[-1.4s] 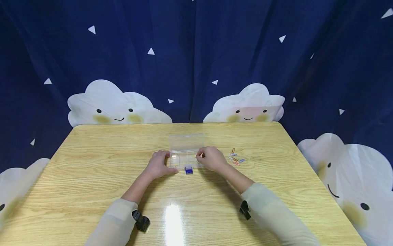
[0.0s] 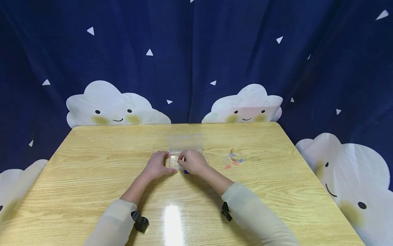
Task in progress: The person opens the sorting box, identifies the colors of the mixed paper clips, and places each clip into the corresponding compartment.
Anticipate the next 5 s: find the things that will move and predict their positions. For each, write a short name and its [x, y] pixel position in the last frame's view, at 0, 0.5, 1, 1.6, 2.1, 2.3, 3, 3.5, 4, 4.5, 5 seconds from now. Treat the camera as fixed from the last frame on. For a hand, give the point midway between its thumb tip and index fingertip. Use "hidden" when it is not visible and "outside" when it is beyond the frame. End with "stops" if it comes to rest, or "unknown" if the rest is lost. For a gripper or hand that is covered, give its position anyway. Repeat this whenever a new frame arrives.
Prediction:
right hand: [181, 161] [178, 163] [182, 161] [201, 155] [214, 155] [219, 156] [238, 159] [241, 161] stops

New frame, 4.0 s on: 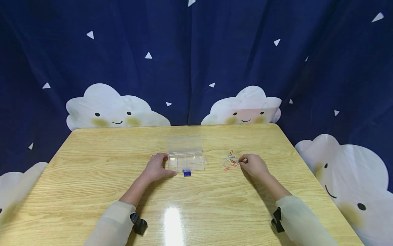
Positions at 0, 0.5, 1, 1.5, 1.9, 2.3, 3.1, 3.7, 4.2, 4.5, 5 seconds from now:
blue paper clip: [239, 162] [239, 162] [239, 162] [239, 163] [237, 163] [232, 160] [217, 158] [205, 158] [196, 159] [191, 160] [185, 162]
right hand: [241, 163] [241, 163] [242, 164] [242, 164] [241, 163] [236, 161] [219, 158] [209, 158] [200, 159] [195, 161] [190, 162]

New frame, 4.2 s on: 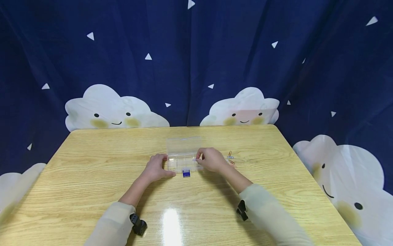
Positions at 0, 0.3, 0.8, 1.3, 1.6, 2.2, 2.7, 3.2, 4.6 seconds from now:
blue paper clip: [195, 159] [190, 161] [185, 162] [181, 164] [181, 166] stops
right hand: [200, 160] [195, 161] [190, 162] [186, 163] [186, 164] [196, 160] [211, 157] [225, 156] [234, 157]

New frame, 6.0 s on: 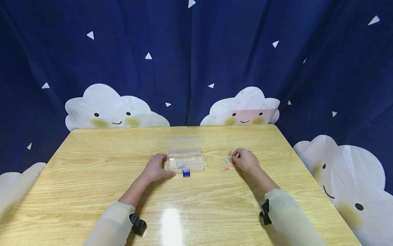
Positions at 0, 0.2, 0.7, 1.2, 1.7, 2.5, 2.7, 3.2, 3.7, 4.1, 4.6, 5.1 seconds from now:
blue paper clip: [230, 157] [230, 157] [228, 158] [224, 158] [217, 159] [207, 159] [205, 159] [198, 160] [190, 161] [185, 162] [182, 164] [182, 166]
right hand: [234, 157] [234, 158] [231, 158] [227, 158] [220, 159] [210, 158] [209, 158] [202, 160] [195, 161] [189, 162] [186, 162] [195, 159]

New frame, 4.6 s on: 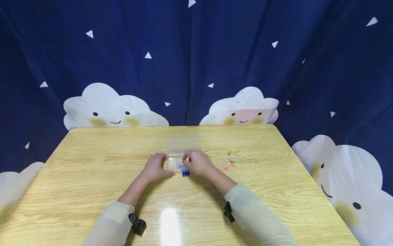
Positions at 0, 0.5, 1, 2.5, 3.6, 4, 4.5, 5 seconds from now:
right hand: [185, 161] [195, 159] [206, 156] [234, 160] stops

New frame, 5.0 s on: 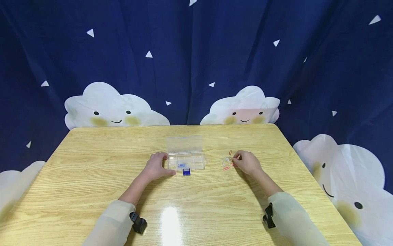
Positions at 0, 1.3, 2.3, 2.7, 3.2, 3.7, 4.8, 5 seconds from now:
red paper clip: [232, 160] [223, 157] [214, 157] [210, 157] [207, 156] [203, 157] [194, 159] [192, 159]
right hand: [235, 160] [226, 157] [217, 157] [214, 157] [211, 155] [208, 157] [198, 159] [197, 160]

